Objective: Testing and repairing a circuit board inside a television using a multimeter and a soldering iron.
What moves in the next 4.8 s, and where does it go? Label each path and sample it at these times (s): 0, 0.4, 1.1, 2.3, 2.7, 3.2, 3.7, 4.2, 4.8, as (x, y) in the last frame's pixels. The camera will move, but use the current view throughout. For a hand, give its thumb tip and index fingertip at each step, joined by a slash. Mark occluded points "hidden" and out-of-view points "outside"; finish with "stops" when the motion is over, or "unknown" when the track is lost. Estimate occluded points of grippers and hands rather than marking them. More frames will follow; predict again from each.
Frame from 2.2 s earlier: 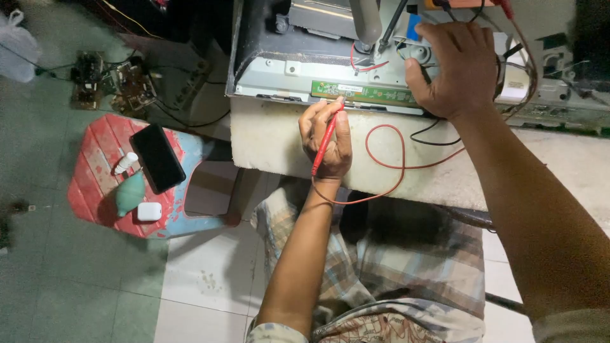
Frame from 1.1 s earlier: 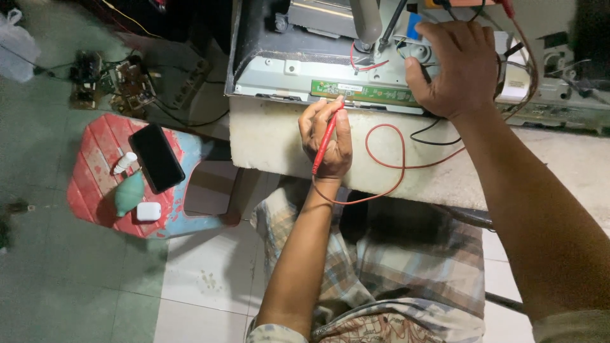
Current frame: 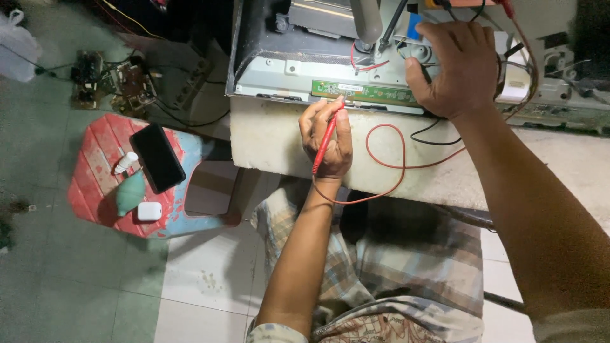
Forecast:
red multimeter probe: (326, 139) (326, 139) (328, 140) (329, 140) (329, 139) (328, 139) (341, 140) stops
left hand: (341, 114)/(340, 103) (341, 116)/(342, 105) (344, 116)/(345, 106) (344, 115)/(345, 105) (344, 115)/(345, 105) (344, 115)/(345, 106) (360, 117)/(355, 105) stops

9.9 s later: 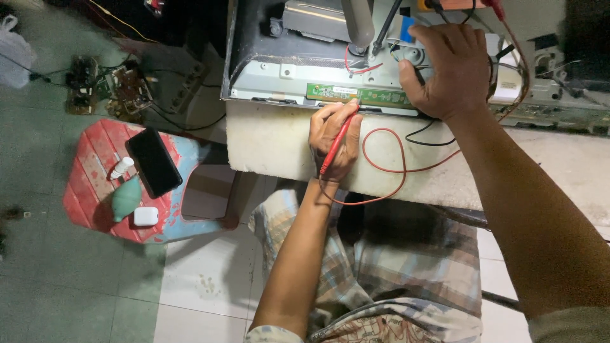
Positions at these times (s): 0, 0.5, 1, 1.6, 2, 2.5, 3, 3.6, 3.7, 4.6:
right hand: (403, 63)/(413, 32) (403, 62)/(413, 29) (405, 62)/(414, 30) (402, 64)/(412, 29) (482, 117)/(500, 88) (538, 117)/(560, 91) stops

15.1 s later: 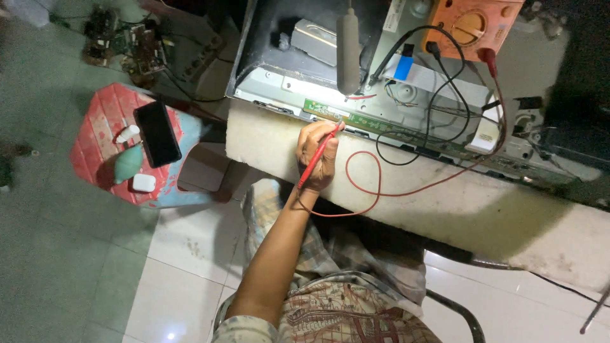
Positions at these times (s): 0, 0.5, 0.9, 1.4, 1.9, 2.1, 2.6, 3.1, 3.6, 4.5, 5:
red multimeter probe: (317, 156) (316, 167) (319, 174) stops
teal soldering iron: hidden hidden (411, 185) (410, 188) (405, 188) (405, 188) (404, 186) (405, 193) (401, 188) (381, 200) (380, 195)
left hand: (336, 138)/(336, 128) (332, 148)/(332, 138) (336, 155)/(334, 149) stops

